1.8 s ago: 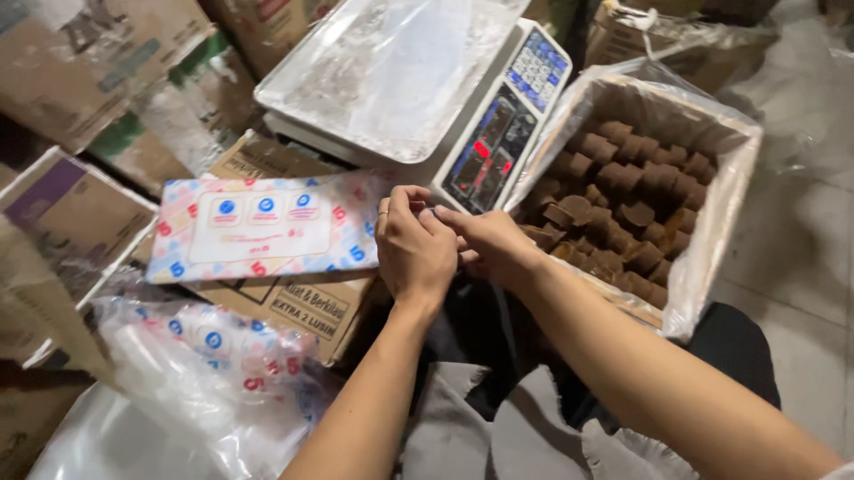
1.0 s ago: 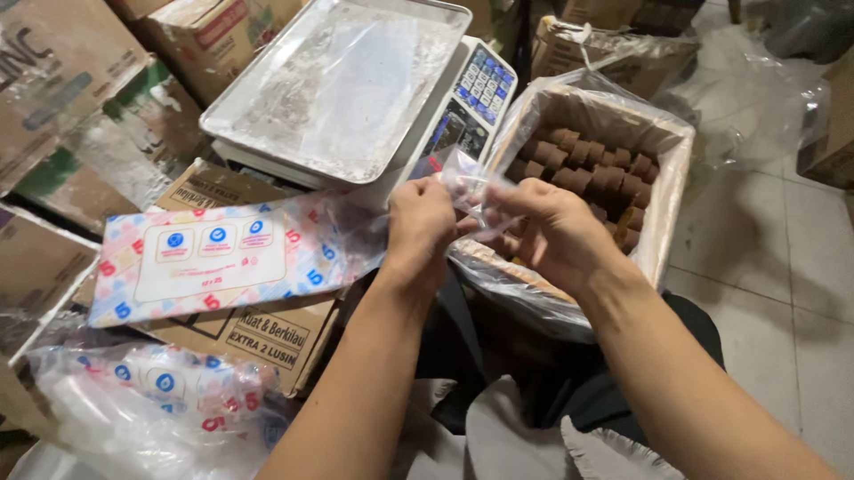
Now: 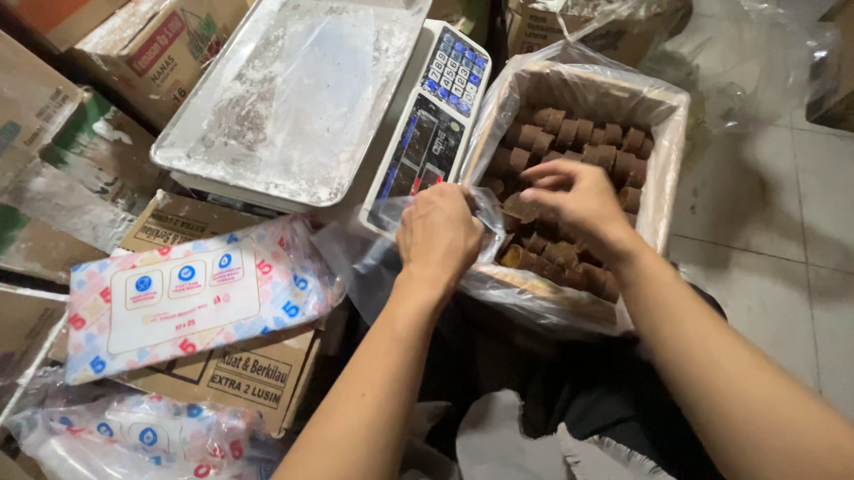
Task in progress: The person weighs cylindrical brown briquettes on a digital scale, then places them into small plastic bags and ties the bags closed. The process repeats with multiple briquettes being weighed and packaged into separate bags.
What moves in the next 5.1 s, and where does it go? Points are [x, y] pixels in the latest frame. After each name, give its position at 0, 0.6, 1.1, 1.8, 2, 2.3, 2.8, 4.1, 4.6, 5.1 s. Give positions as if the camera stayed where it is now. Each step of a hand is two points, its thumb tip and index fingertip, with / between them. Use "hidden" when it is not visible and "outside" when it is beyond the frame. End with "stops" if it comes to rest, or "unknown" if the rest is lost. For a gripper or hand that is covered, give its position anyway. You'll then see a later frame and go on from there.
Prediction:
small clear plastic bag: [400, 240] [493, 226] [490, 223] [489, 231] [483, 225] [453, 216] [351, 215] [363, 242] [455, 281] [447, 287]
brown briquette stack with pale-marked top: hidden hidden hidden hidden hidden [503, 115] [258, 130] [286, 146] stops
thick brown briquette stack: hidden hidden hidden hidden [543, 166] [503, 93] [267, 93] stops
left hand: [471, 208]/[473, 205] [480, 211]/[494, 194] [472, 211]/[489, 194] [467, 220]/[485, 201] [458, 215]/[475, 192] [423, 206]/[434, 190] [297, 196]/[263, 173] [321, 204]/[297, 176] [426, 260]/[442, 248] [414, 259]/[432, 237]
right hand: [526, 200]/[526, 179] [517, 163]/[586, 126] [527, 160]/[582, 125] [531, 171]/[555, 160] [529, 159]/[550, 156] [511, 76]/[513, 79] [253, 59]/[269, 80] [293, 49]/[304, 58] [518, 185]/[529, 170] [521, 229]/[554, 207]

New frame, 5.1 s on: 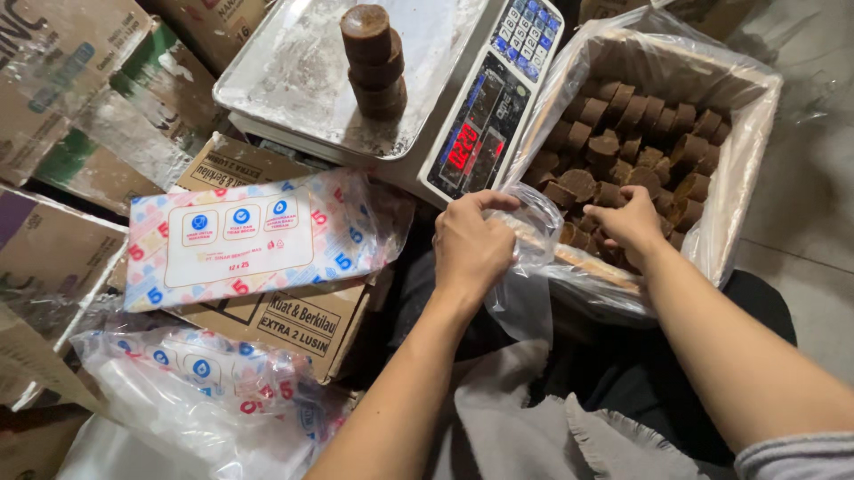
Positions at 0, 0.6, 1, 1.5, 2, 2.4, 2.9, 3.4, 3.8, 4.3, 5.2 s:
small clear plastic bag: [526, 256] [522, 253] [516, 252] [501, 244] [509, 251] [512, 255] [500, 256] [491, 247] [461, 223] [474, 233] [501, 254]
thick brown briquette stack: [367, 36] [367, 36] [367, 36] [367, 36] [367, 36] [367, 36] [370, 37] [446, 5] [469, 55] [607, 106] hidden
small brown briquette: hidden [560, 194] [565, 95] [431, 63] stops
left hand: [496, 223]/[515, 203] [488, 225]/[510, 204] [479, 221]/[502, 199] [460, 216]/[482, 193] [474, 219]/[495, 198] [473, 222]/[498, 200] [460, 219]/[475, 191] [444, 210]/[460, 185] [468, 78]/[417, 79] [453, 112]/[450, 118] [516, 168]/[512, 166]
right hand: [587, 211]/[625, 192] [554, 207]/[565, 185] [575, 92]/[579, 80] [448, 70]/[427, 45] [535, 66]/[520, 46] [536, 74]/[526, 58] [384, 85]/outside [448, 37]/outside [474, 80]/[469, 15] [578, 124]/[631, 70] [578, 163]/[605, 135]

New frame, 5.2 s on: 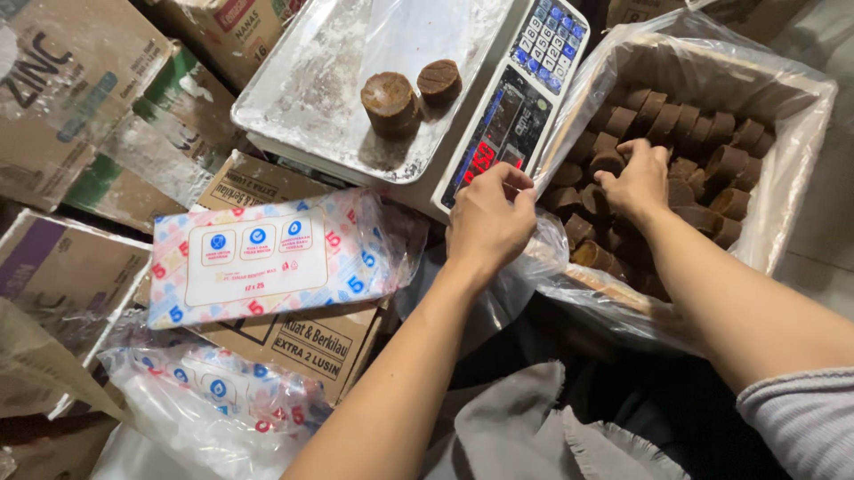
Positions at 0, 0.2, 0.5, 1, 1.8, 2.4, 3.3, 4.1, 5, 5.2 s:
small clear plastic bag: [514, 280] [515, 278] [515, 280] [507, 288] [503, 289] [503, 288] [479, 281] [500, 279] [514, 280] [518, 286]
round brown briquette: hidden hidden hidden hidden [434, 38] [424, 35] [424, 35] [621, 154] hidden hidden
left hand: [529, 191]/[525, 187] [533, 192]/[529, 188] [536, 193]/[532, 188] [531, 202]/[529, 198] [506, 213]/[501, 195] [499, 229]/[499, 199] [445, 214]/[456, 187] [471, 224]/[489, 201] [491, 231]/[513, 208] [495, 234]/[517, 210]
right hand: [599, 174]/[627, 145] [595, 173]/[622, 151] [565, 161]/[584, 161] [553, 179]/[565, 184] [428, 35]/[436, 40] [460, 17]/[467, 28] [473, 67]/[469, 16] [598, 153]/[648, 136] [683, 244]/[725, 236] [670, 248]/[718, 228]

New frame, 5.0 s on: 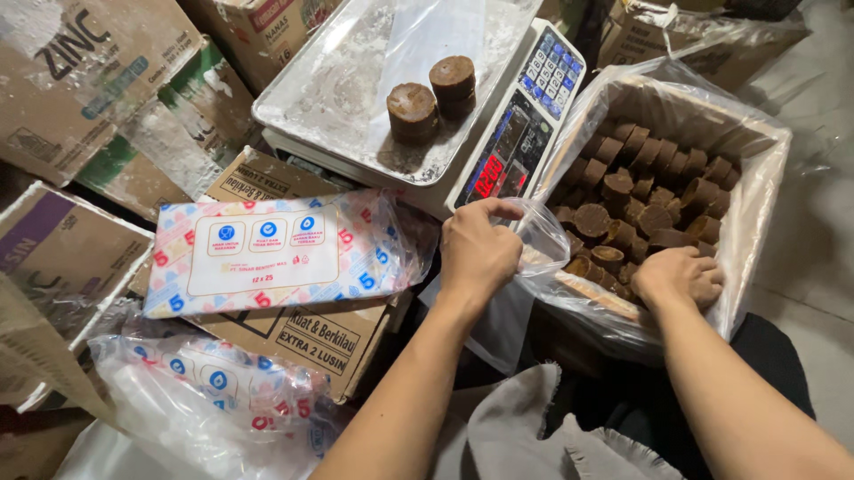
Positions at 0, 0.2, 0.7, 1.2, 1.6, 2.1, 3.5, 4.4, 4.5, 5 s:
small clear plastic bag: [518, 280] [523, 285] [525, 283] [505, 269] [488, 256] [486, 270] [496, 277] [540, 266] [539, 267] [530, 264]
round brown briquette: hidden hidden hidden [589, 159] [456, 47] [443, 50] [549, 76] hidden hidden hidden
left hand: [499, 233]/[518, 213] [503, 235]/[523, 215] [502, 237]/[526, 214] [479, 215]/[502, 194] [456, 206]/[473, 182] [453, 219]/[473, 195] [464, 228]/[490, 208] [518, 228]/[540, 211] [517, 228]/[537, 211] [505, 223]/[527, 204]
right hand: [661, 264]/[697, 258] [649, 268]/[691, 251] [650, 266]/[664, 263] [606, 145]/[618, 120] [473, 22]/[472, 20] [477, 25]/[481, 28] [517, 107]/[546, 56] [643, 220]/[640, 198] [648, 219]/[643, 200] [573, 104]/[572, 91]

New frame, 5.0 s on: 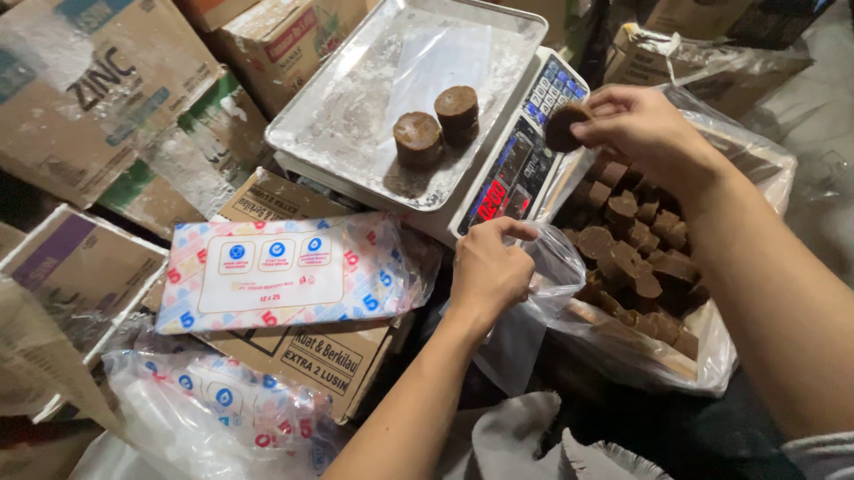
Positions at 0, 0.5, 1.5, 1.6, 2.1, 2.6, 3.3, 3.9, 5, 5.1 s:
small clear plastic bag: [536, 296] [513, 306] [513, 305] [513, 305] [576, 299] [580, 297] [567, 291] [528, 297] [519, 309] [513, 301]
flat ridged brown briquette: [567, 127] [456, 101] [451, 95] [454, 96] [615, 219] hidden hidden hidden hidden hidden
round brown briquette: hidden hidden hidden hidden hidden hidden [664, 207] [449, 90] stops
left hand: [513, 254]/[535, 235] [490, 255]/[509, 235] [485, 260]/[505, 240] [487, 259]/[506, 237] [552, 261]/[577, 246] [560, 260]/[581, 247] [542, 254]/[565, 239] [499, 249]/[516, 226] [486, 264]/[507, 242] [478, 257]/[499, 235]
right hand: [584, 135]/[583, 122] [479, 85]/[488, 88] [455, 124]/[445, 61] [446, 127]/[441, 64] [590, 223]/[629, 196] [675, 248]/[711, 237] [667, 203]/[686, 185] [456, 76]/[470, 76] [473, 133]/[449, 49] [463, 143]/[433, 62]

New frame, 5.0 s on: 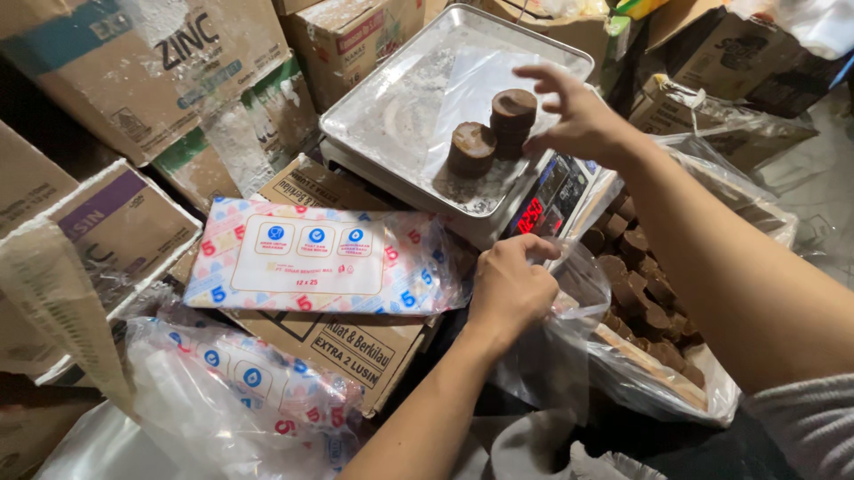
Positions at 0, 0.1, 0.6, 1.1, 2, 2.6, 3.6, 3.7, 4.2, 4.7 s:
small clear plastic bag: [560, 317] [556, 309] [521, 270] [515, 311] [503, 277] [502, 288] [601, 317] [618, 296] [733, 311] [743, 327]
brown briquette stack with pale-marked top: [471, 149] [471, 149] [471, 149] [471, 149] [461, 146] [505, 180] [584, 293] [592, 304] [681, 313] [716, 318]
small brown briquette: [510, 147] [509, 146] [522, 128] hidden hidden hidden hidden hidden hidden hidden
round brown briquette: [510, 131] [509, 130] [537, 108] [541, 217] hidden hidden hidden hidden hidden hidden
round brown briquette: [514, 108] [514, 107] [559, 86] [549, 196] hidden hidden hidden hidden hidden hidden
left hand: [534, 272]/[553, 254] [528, 264]/[547, 247] [505, 213]/[515, 202] [536, 235]/[546, 212] [500, 244]/[496, 187] [495, 238]/[497, 197] [663, 281]/[652, 217] [666, 254]/[657, 197] [693, 244]/[687, 229] [794, 254]/[790, 201]
right hand: [526, 151]/[516, 73] [515, 159]/[500, 82] [525, 144]/[546, 65] [551, 253]/[518, 175] [464, 164]/[455, 105] [502, 190]/[512, 154] [637, 268]/[629, 260] [685, 252]/[677, 241] outside [770, 265]/[797, 308]

